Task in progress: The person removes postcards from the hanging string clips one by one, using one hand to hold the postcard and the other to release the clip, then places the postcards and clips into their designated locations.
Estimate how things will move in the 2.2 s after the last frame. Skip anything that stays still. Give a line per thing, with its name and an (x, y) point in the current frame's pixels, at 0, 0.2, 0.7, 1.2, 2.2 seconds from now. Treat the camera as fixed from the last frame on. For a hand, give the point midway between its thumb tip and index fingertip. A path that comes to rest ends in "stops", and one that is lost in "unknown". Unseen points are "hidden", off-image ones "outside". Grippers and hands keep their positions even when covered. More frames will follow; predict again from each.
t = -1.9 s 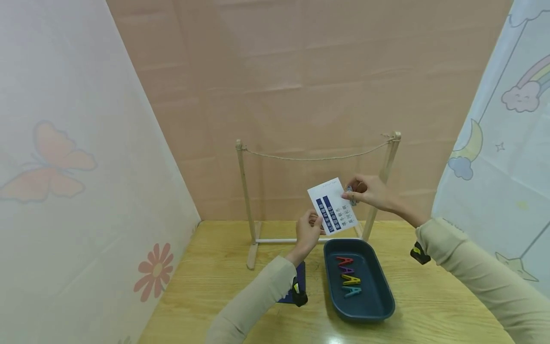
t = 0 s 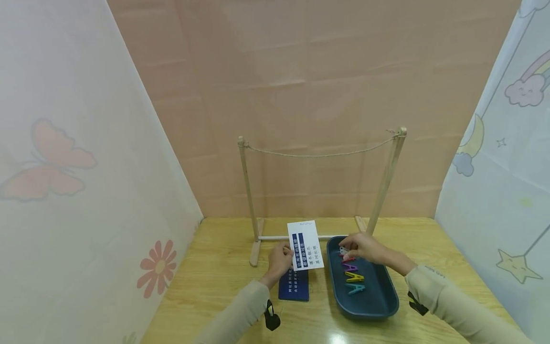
white postcard with blue text: (305, 246) (305, 249) (302, 257) (298, 268) (293, 274)
light gray clothespin: (344, 252) (346, 258) (350, 269) (353, 287) (357, 297)
left hand: (297, 254) (297, 258) (294, 265) (290, 273) (284, 278)
right hand: (347, 255) (349, 261) (355, 275) (359, 292) (366, 302)

